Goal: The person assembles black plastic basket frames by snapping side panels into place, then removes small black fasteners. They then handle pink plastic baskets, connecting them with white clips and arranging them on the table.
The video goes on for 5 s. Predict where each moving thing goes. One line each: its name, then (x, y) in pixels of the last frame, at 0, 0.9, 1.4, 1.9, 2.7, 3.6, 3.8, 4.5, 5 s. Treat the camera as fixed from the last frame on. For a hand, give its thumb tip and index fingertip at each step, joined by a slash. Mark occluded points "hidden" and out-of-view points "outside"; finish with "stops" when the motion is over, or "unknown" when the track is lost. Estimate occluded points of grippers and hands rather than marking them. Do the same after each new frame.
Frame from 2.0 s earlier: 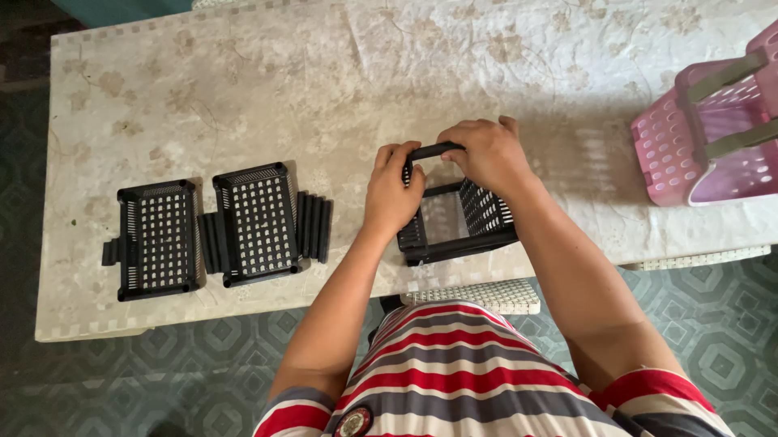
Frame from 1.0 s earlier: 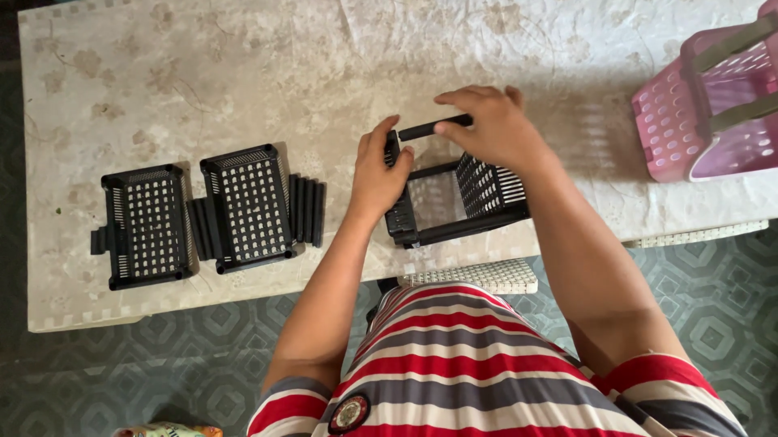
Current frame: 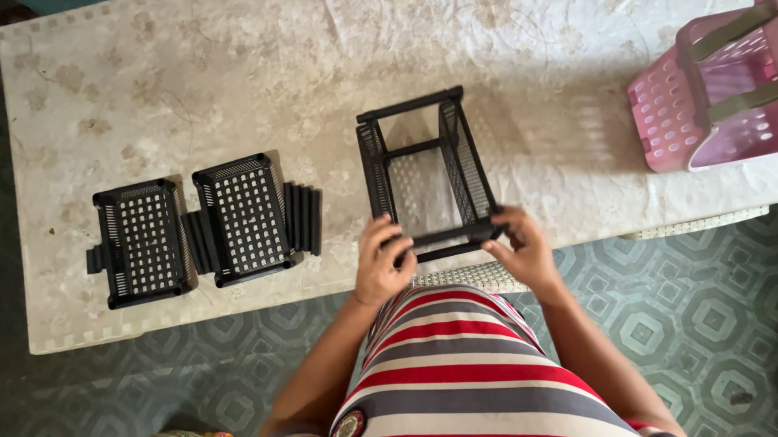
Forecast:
black perforated plastic tray: (378, 180) (400, 227) (396, 219) (398, 221) (397, 223) (396, 226) stops
black perforated plastic tray: (467, 168) (485, 207) (477, 206) (479, 209) (481, 206) (480, 205) (480, 205) (471, 175) (466, 177)
black plastic rod: (410, 106) (417, 139) (408, 140) (409, 140) (411, 139) (414, 141) (414, 138) (428, 135) (427, 137)
black plastic rod: (413, 148) (423, 159) (416, 155) (417, 156) (417, 158) (420, 159) (419, 156) (428, 155) (426, 160)
black plastic rod: (444, 235) (471, 268) (466, 268) (468, 269) (467, 268) (468, 269) (467, 268) (458, 276) (450, 277)
left hand: (412, 250)/(409, 242) (398, 159)/(382, 131) (396, 152)/(388, 134) (396, 153)/(388, 135) (394, 156)/(387, 136) stops
right hand: (483, 246)/(494, 220) (430, 145)/(431, 110) (422, 141)/(422, 133) (424, 142)/(423, 132) (426, 148)/(424, 128) (428, 144)/(426, 132) (429, 146)/(427, 131) (408, 176)/(405, 161) (405, 176)/(404, 162)

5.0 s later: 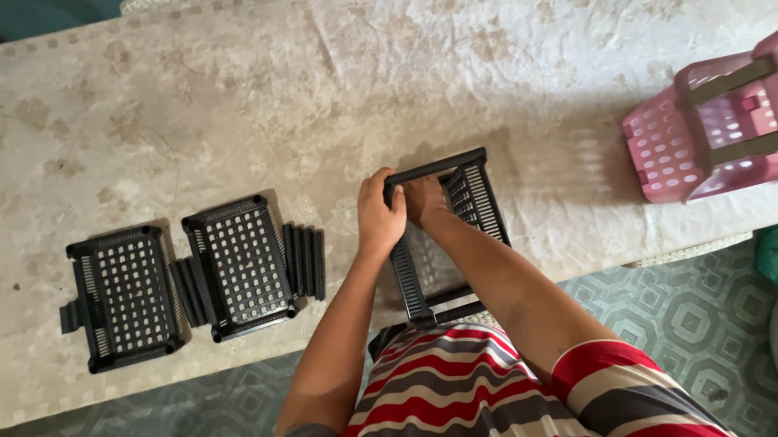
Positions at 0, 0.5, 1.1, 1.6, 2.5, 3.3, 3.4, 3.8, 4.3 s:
black perforated plastic tray: (405, 265) (409, 264) (413, 263) (396, 267) (338, 248) (355, 267) stops
black perforated plastic tray: (475, 209) (482, 206) (490, 196) (483, 216) (493, 212) (495, 224) (493, 231) (501, 237) (502, 236)
black plastic rod: (435, 168) (442, 166) (446, 165) (449, 176) (449, 183) (470, 180) stops
black plastic rod: (425, 183) (429, 181) (429, 182) (423, 186) (432, 181) (454, 184) (448, 190) (451, 190) (454, 188)
black plastic rod: (450, 295) (453, 294) (460, 290) (455, 293) (457, 291) (465, 300) (464, 304) (470, 304) (472, 302)
black plastic rod: (462, 311) (466, 309) (479, 300) (470, 300) (476, 295) (484, 304) (482, 306) (485, 311) (489, 310)
left hand: (397, 188)/(390, 169) (399, 186)/(392, 168) (406, 196)/(369, 159) (382, 257)/(342, 216) (312, 245)/(292, 225) (441, 182)/(436, 155) (434, 181)/(433, 158) (431, 180)/(432, 166) (438, 181)/(433, 172)
right hand: (405, 200)/(403, 185) (411, 194)/(408, 187) (438, 222)/(434, 199) (492, 253)/(512, 212) (504, 248)/(522, 210) (492, 220)/(520, 175) (477, 210)/(507, 160) (474, 205)/(497, 148) (479, 202)/(500, 146)

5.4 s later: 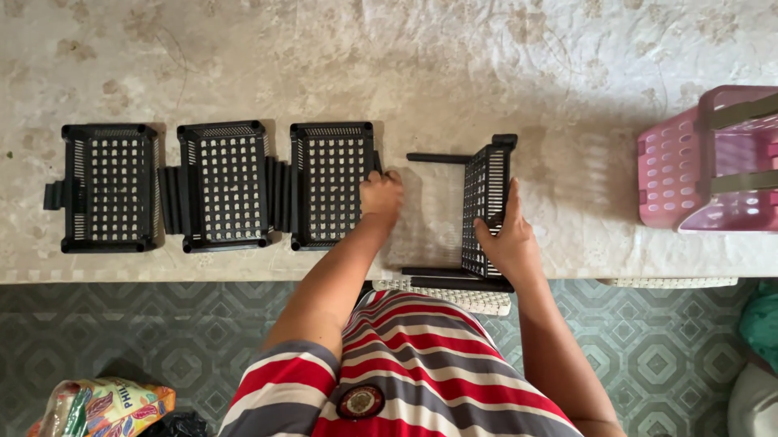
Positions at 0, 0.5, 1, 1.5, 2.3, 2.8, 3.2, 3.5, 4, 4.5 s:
black perforated plastic tray: (486, 209) (496, 211) (510, 200) (495, 213) (496, 214) (496, 212) (495, 212) (494, 211) (501, 208) (499, 206)
black plastic rod: (377, 170) (371, 164) (396, 166) stops
black plastic rod: (438, 158) (445, 162) (469, 121) (470, 157) (475, 157) (478, 154) (478, 154) (476, 156) (395, 164) (385, 167)
black plastic rod: (433, 272) (443, 275) (449, 241) (451, 186) (460, 189) (462, 189) (461, 188) (459, 188) (444, 180) (443, 180)
black plastic rod: (453, 284) (463, 286) (469, 292) (434, 254) (443, 259) (443, 259) (443, 258) (440, 257) (445, 251) (446, 251)
left hand: (390, 187)/(386, 178) (389, 188)/(390, 175) (453, 143)/(452, 118) (444, 156)/(451, 142) (459, 164)/(452, 158) (468, 159)/(460, 152) (465, 162)/(460, 151) (467, 169)/(466, 147) (392, 172)/(389, 163) (399, 194)/(395, 170)
right hand: (478, 222)/(519, 176) (488, 224)/(521, 181) (501, 233)/(529, 204) (464, 250)/(466, 239) (509, 167)/(510, 133) (507, 169)/(511, 134) (508, 169)/(512, 134) (506, 169)/(511, 134) (519, 165)/(525, 127) (509, 161)/(516, 124)

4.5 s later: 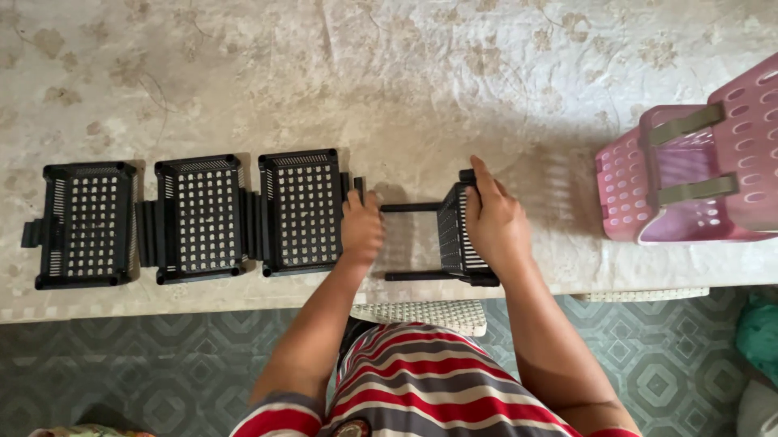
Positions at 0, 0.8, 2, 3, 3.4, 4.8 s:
black perforated plastic tray: (464, 231) (440, 227) (411, 251) (412, 256) (429, 258) (441, 237)
black plastic rod: (359, 194) (329, 203) stops
black plastic rod: (410, 208) (380, 153) (381, 182) (351, 181) (338, 196) hidden
black plastic rod: (416, 277) (377, 213) (381, 202) (371, 203) (380, 202) (404, 191)
left hand: (374, 218)/(370, 196) (383, 229)/(360, 193) (385, 185)/(382, 177) (353, 186)/(350, 181) (348, 203)/(334, 190) (388, 193)/(405, 177)
right hand: (471, 188)/(475, 153) (454, 270)/(459, 257) (398, 198)/(421, 160) (399, 205)/(422, 164) (426, 205)/(449, 167) (471, 237)/(476, 197)

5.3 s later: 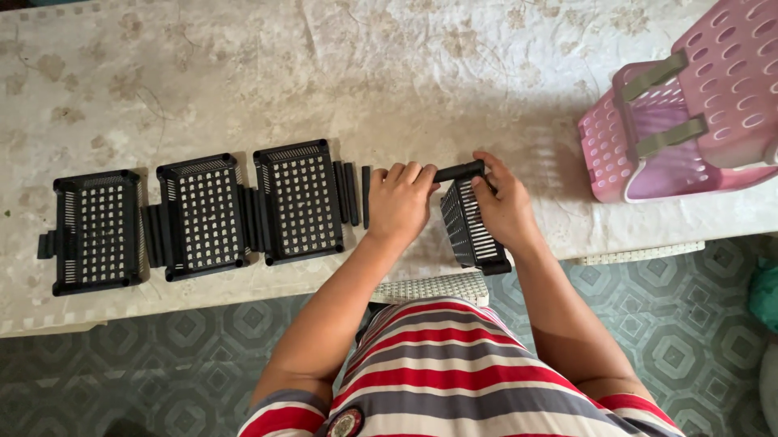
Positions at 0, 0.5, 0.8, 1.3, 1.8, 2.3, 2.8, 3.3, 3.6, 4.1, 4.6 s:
black perforated plastic tray: (473, 222) (471, 223) (474, 225) (475, 231) (456, 212) (452, 216) (458, 242) (436, 247) (431, 250) stops
black plastic rod: (445, 174) (442, 175) (373, 158) (370, 181) (366, 194) stops
left hand: (436, 182)/(433, 170) (428, 180)/(426, 168) (382, 164)/(374, 162) (380, 189)/(367, 176) (405, 182)/(389, 167) (461, 201)/(458, 173) (463, 207)/(460, 187) (441, 194)/(438, 187) stops
right hand: (476, 180)/(475, 154) (472, 183)/(470, 156) (475, 183)/(475, 155) (478, 190)/(477, 161) (478, 190)/(485, 152) (467, 210)/(463, 179) (469, 193)/(471, 202) (446, 180)/(447, 190) (445, 183)/(447, 192) stops

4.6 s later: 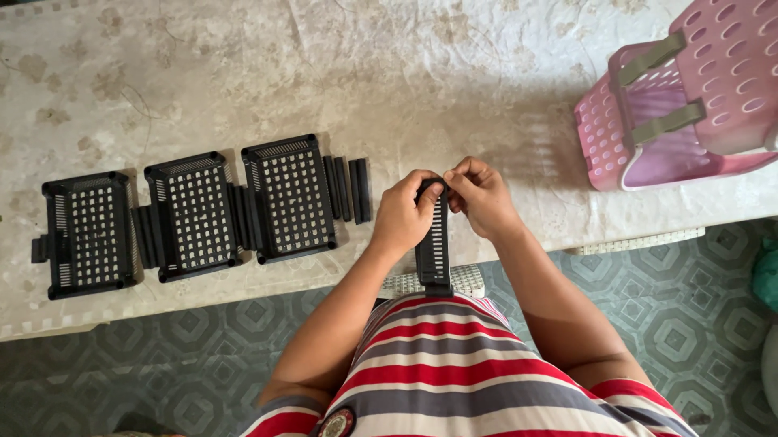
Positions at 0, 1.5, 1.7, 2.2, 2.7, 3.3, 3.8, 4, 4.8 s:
black perforated plastic tray: (433, 239) (364, 213) (369, 217) (420, 168) (427, 170) (411, 151) stops
small black fastener cap: hidden (437, 172) (437, 172) hidden hidden (445, 147) stops
left hand: (440, 184)/(435, 179) (344, 215)/(329, 183) (352, 217)/(337, 185) (420, 247)/(425, 225) (450, 247)/(444, 228) (430, 202)/(425, 182) (433, 204)/(428, 189) stops
right hand: (449, 173)/(454, 179) (436, 179)/(437, 169) (434, 180)/(435, 167) (466, 131)/(447, 139) (445, 150)/(450, 119) (439, 201)/(434, 172) (440, 197)/(437, 188) stops

